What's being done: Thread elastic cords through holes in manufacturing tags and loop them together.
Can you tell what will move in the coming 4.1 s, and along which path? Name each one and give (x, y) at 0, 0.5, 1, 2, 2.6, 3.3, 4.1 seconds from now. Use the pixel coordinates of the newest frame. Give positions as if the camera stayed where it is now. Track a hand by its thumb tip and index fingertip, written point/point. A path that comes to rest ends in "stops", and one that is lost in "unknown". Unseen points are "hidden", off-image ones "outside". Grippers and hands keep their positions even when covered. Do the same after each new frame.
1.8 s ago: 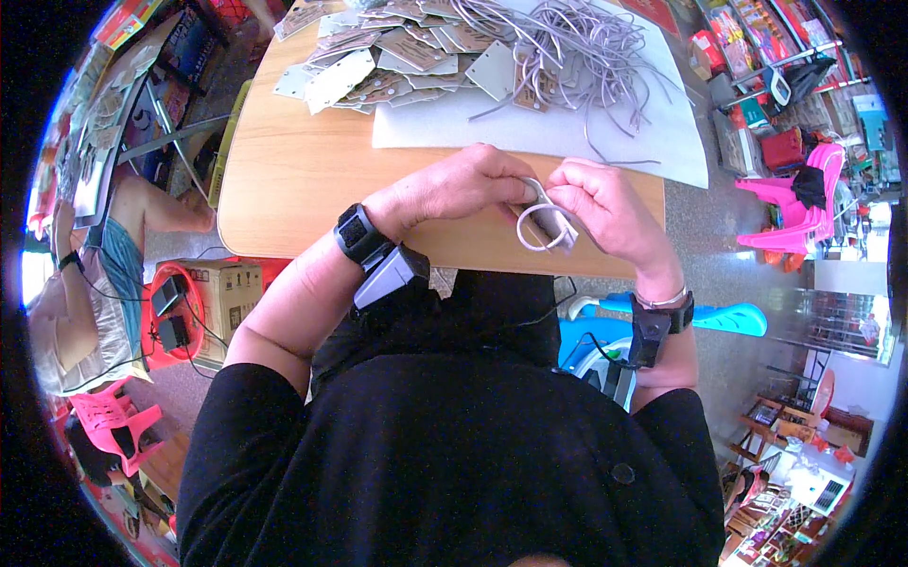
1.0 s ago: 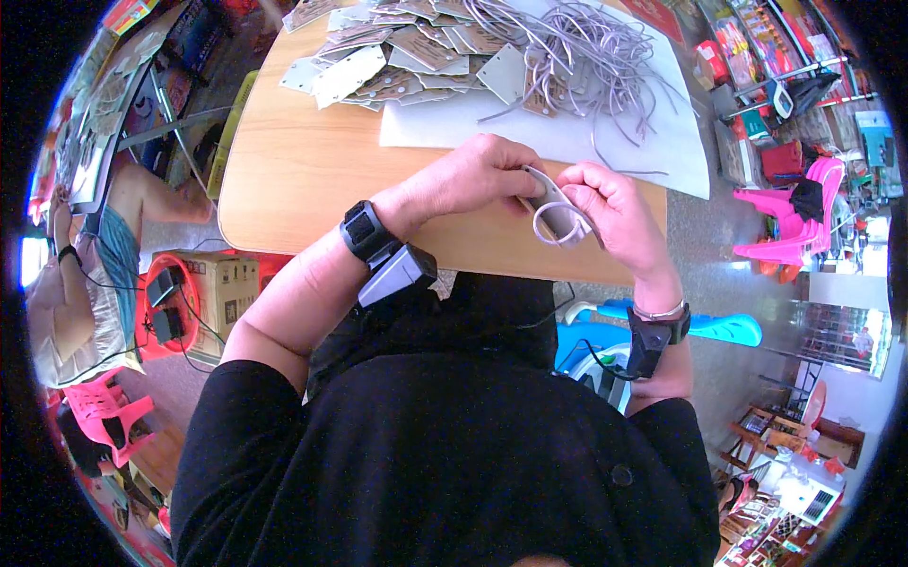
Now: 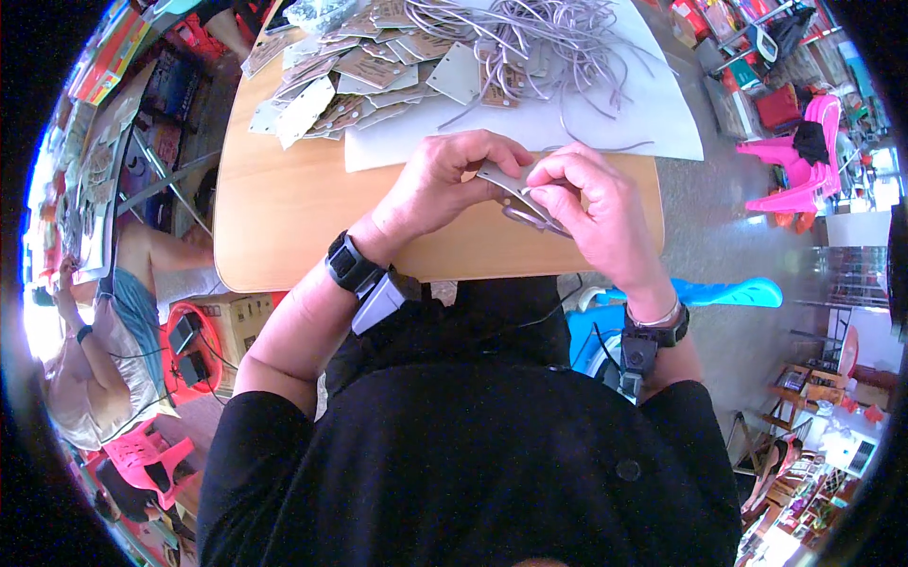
cardboard tag with holes: (516, 190) (522, 198) (529, 205) (527, 200) (528, 200) (528, 197) (533, 209)
lavender elastic cord: (536, 214) (530, 225) stops
left hand: (500, 186)/(515, 168) (510, 192)/(522, 177) (515, 197)/(522, 186) stops

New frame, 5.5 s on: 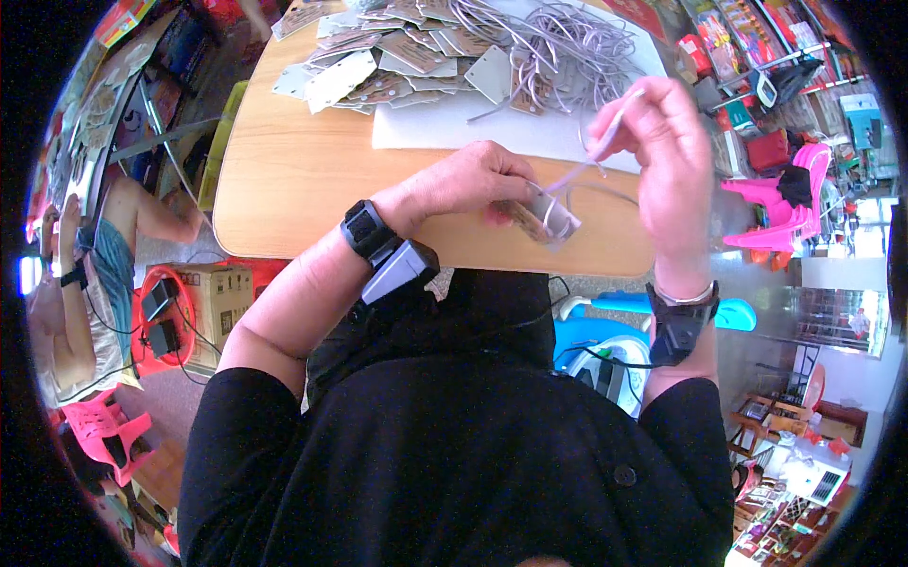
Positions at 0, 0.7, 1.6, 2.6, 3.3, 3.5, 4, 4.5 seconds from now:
cardboard tag with holes: (541, 215) (538, 219) (527, 137) (521, 125) (512, 125) (507, 125) (524, 123) (543, 142)
lavender elastic cord: (579, 170) (547, 185) (552, 113) (544, 112) (539, 110) (534, 112) (560, 142) (519, 157)
left hand: (531, 189)/(533, 195) (526, 189)/(527, 202) (507, 127)/(516, 145) (511, 126)/(513, 137) (505, 126)/(505, 137) (503, 129)/(500, 141) (511, 130)/(508, 142) (529, 149)/(533, 152)
right hand: (638, 99)/(622, 102) (583, 184)/(568, 201) (527, 158)/(530, 165) (528, 148)/(526, 153) (523, 145)/(526, 131) (519, 149)/(518, 138) (671, 146)/(657, 145) (590, 135)/(570, 138)

